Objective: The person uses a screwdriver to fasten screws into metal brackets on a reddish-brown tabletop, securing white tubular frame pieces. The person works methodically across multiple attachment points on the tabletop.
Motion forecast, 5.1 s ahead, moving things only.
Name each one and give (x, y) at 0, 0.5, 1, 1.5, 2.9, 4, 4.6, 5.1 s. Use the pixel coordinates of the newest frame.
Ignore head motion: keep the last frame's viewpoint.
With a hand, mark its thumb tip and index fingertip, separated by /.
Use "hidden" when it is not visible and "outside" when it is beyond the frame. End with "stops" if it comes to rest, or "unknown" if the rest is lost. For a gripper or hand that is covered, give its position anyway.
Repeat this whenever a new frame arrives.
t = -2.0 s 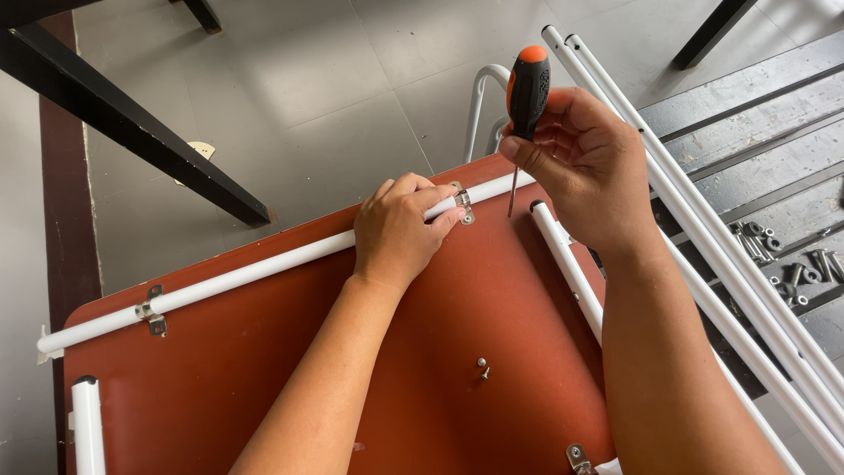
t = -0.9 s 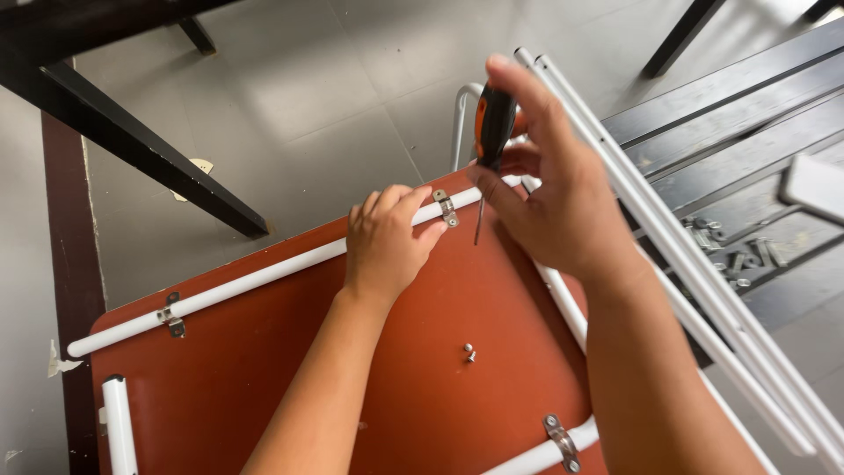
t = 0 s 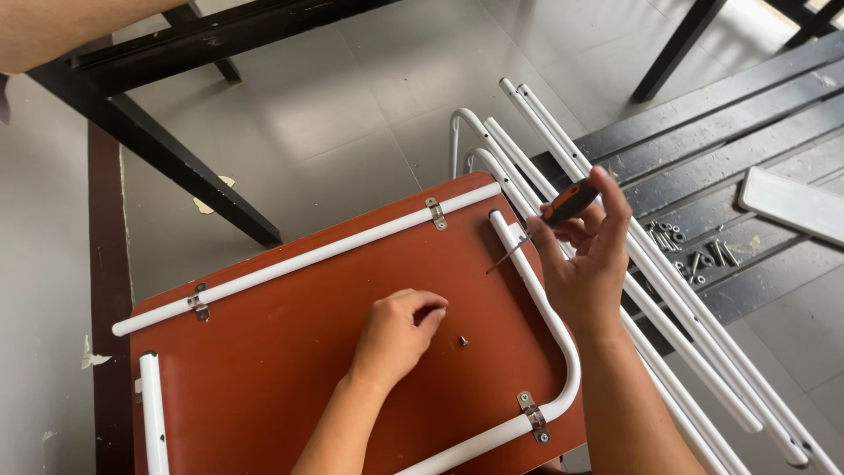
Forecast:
black and orange screwdriver: (559, 212) (489, 220) (498, 207) (488, 208) (434, 140) (453, 128) stops
small silver screw: (431, 298) (413, 274) (417, 273) (413, 271) (433, 196) hidden hidden hidden
left hand: (441, 310)/(443, 301) (414, 279)/(420, 269) (413, 280)/(414, 263) (410, 276)/(414, 260) (429, 193)/(431, 200) (467, 122)/(469, 102) (461, 118)/(464, 93) (471, 123)/(468, 97)
right hand: (535, 222)/(598, 173) (465, 231)/(524, 182) (469, 223)/(531, 166) (470, 228)/(519, 173) (422, 152)/(430, 102) (443, 165)/(439, 147) (443, 169)/(442, 152) (449, 167)/(450, 143)

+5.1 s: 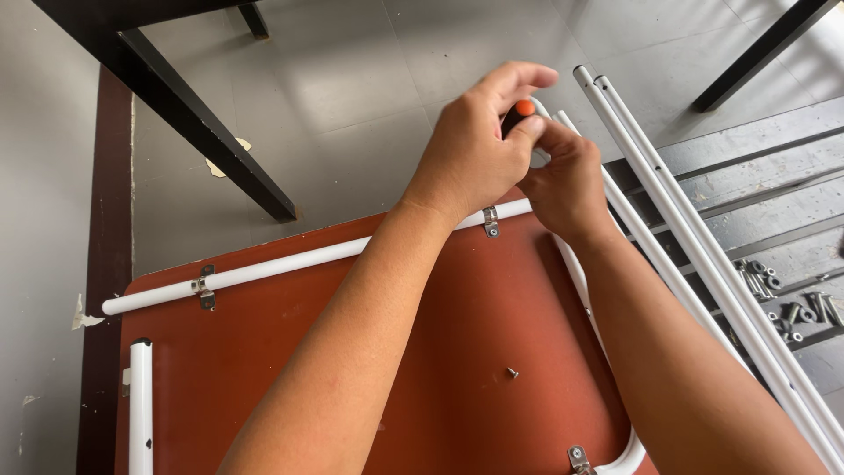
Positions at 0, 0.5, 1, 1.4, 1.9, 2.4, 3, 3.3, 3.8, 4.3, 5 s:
black and orange screwdriver: (516, 121) (509, 129) (514, 113) (509, 114) (504, 130) (495, 115) (514, 111) (509, 122) (513, 119) (568, 104) (616, 261)
small silver screw: (512, 372) (512, 372) (512, 372) (512, 372) (512, 372) (512, 372) (512, 372) (512, 372) (512, 372) (512, 372) (366, 382)
left hand: (550, 117)/(550, 85) (539, 122)/(540, 112) (534, 117)/(531, 95) (542, 117)/(524, 93) (520, 116)/(520, 102) (528, 113)/(513, 103) (538, 122)/(527, 110) (547, 120)/(519, 98) (542, 117)/(530, 94) (510, 214)/(502, 172) (479, 363)/(476, 351)
right hand: (501, 166)/(507, 137) (491, 165)/(494, 145) (484, 155)/(498, 117) (491, 160)/(496, 136) (496, 165)/(483, 143) (486, 160)/(481, 142) (493, 161)/(495, 146) (499, 165)/(497, 148) (502, 159)/(508, 150) (537, 130)/(548, 102) (580, 265)/(703, 217)

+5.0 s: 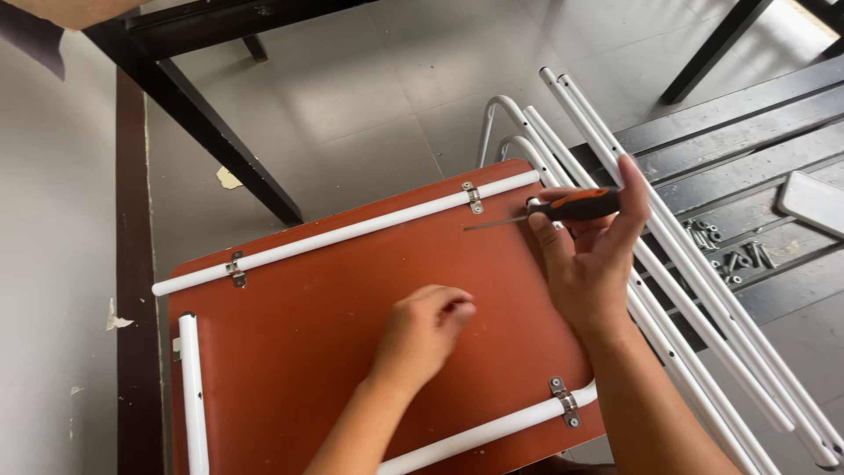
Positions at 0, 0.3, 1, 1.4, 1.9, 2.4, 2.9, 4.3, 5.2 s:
black and orange screwdriver: (562, 207) (399, 278) (319, 294) (260, 289) (184, 216) (193, 211) (191, 210) (184, 219) (201, 225)
small silver screw: (369, 319) (313, 324) (264, 306) (243, 297) (238, 259) (232, 265) stops
straight white tube: (350, 232) (350, 232) (350, 232) (350, 232) (350, 232) (350, 232) (350, 232) (375, 211) (291, 242)
left hand: (465, 313)/(462, 305) (324, 325)/(329, 313) (288, 302)/(292, 293) (272, 293)/(274, 288) (250, 251)/(261, 252) (244, 259)/(253, 249) (236, 264)/(247, 250) (254, 255)/(256, 245) (236, 241)/(252, 241)
right hand: (537, 216)/(618, 165) (391, 295)/(425, 234) (326, 302)/(326, 265) (273, 292)/(248, 255) (191, 234)/(149, 185) (201, 227)/(162, 179) (198, 229)/(158, 181) (201, 237)/(148, 194) (146, 240)/(133, 218)

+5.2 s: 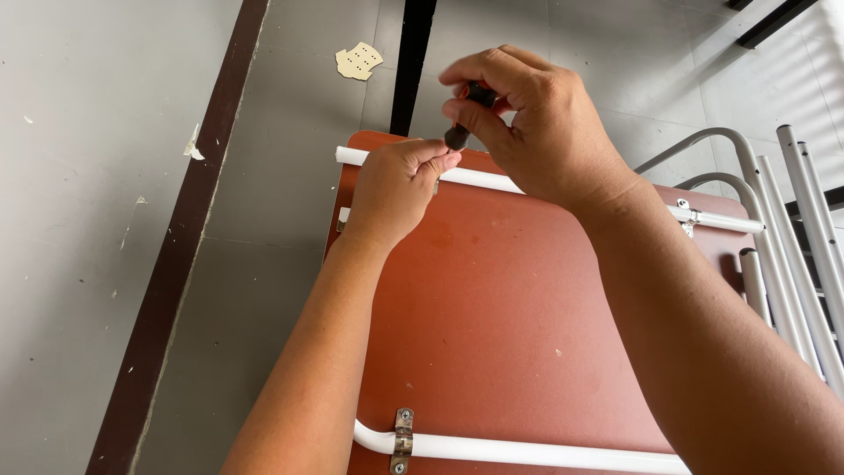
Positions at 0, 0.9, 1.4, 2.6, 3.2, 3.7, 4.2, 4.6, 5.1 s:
black and orange screwdriver: (464, 123) (469, 118) (474, 114) (464, 101) (458, 106) (463, 109) (467, 116) (466, 102) (471, 129)
straight white tube: (508, 185) (617, 202) (630, 200) (541, 188) stops
left hand: (454, 154)/(458, 161) (348, 164)/(337, 141) (351, 163)/(345, 151) (466, 119)/(461, 100) (470, 128)/(464, 110) (471, 125)/(469, 104) (478, 141)/(448, 86) (463, 133)/(472, 114) (472, 138)/(468, 106)
right hand: (449, 114)/(456, 82) (459, 123)/(481, 111) (466, 118)/(482, 104) (460, 116)/(441, 36) (479, 104)/(453, 66) (462, 103)/(460, 91) (457, 109)/(490, 110) (460, 98)/(476, 88) (482, 107)/(488, 110)

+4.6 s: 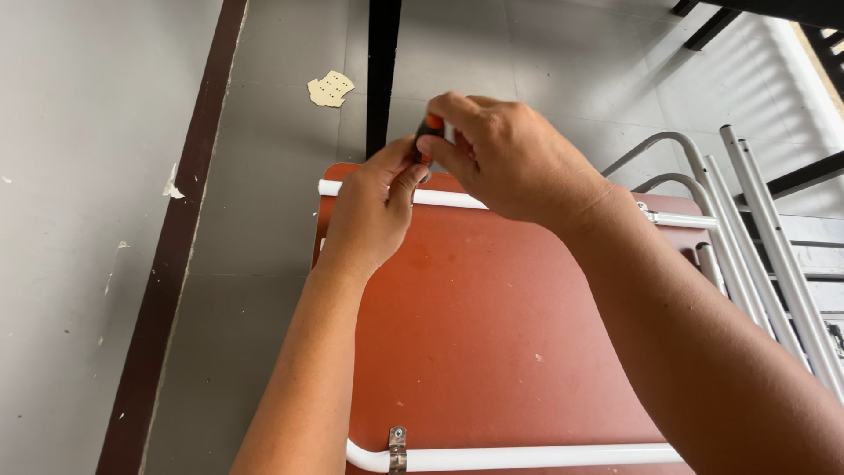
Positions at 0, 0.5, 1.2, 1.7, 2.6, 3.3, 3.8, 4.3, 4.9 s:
black and orange screwdriver: (426, 140) (434, 162) (424, 146) (418, 151) (825, 292) outside outside outside (469, 301)
left hand: (427, 166)/(434, 147) (435, 170)/(429, 140) (438, 174)/(430, 159) (428, 172)/(430, 164) (840, 317)/(825, 288) outside outside outside (490, 313)/(479, 288)
right hand: (418, 142)/(433, 128) (441, 143)/(447, 144) (425, 169)/(455, 151) (414, 173)/(441, 161) (810, 350)/(825, 347) (780, 337)/(779, 334) (771, 330)/(770, 329) (778, 314)/(780, 320) (583, 272)/(571, 261)

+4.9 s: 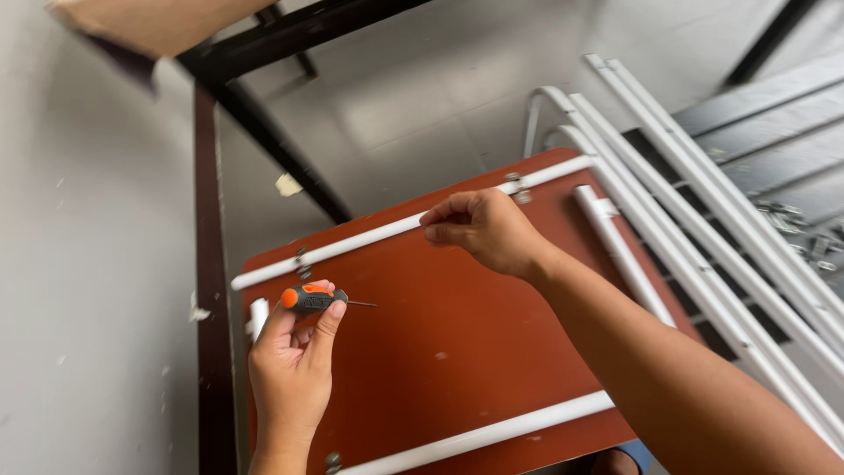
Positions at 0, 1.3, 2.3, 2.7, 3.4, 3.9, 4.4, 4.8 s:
black and orange screwdriver: (319, 300) (195, 243) (192, 221) (190, 216) (218, 189) (234, 179) stops
small silver screw: (423, 227) (297, 215) (298, 231) (300, 221) (288, 226) (279, 231) stops
left hand: (339, 302)/(330, 285) (210, 245)/(207, 239) (205, 218)/(205, 216) (206, 216)/(205, 213) (246, 208)/(236, 185) (290, 247)/(276, 214) (287, 242)/(285, 222) (286, 243)/(286, 222)
right hand: (432, 231)/(427, 225) (297, 212)/(304, 208) (301, 229)/(298, 225) (305, 220)/(304, 218) (194, 193)/(162, 173) (229, 163)/(219, 143) (236, 161)/(232, 143) (230, 162)/(222, 144)

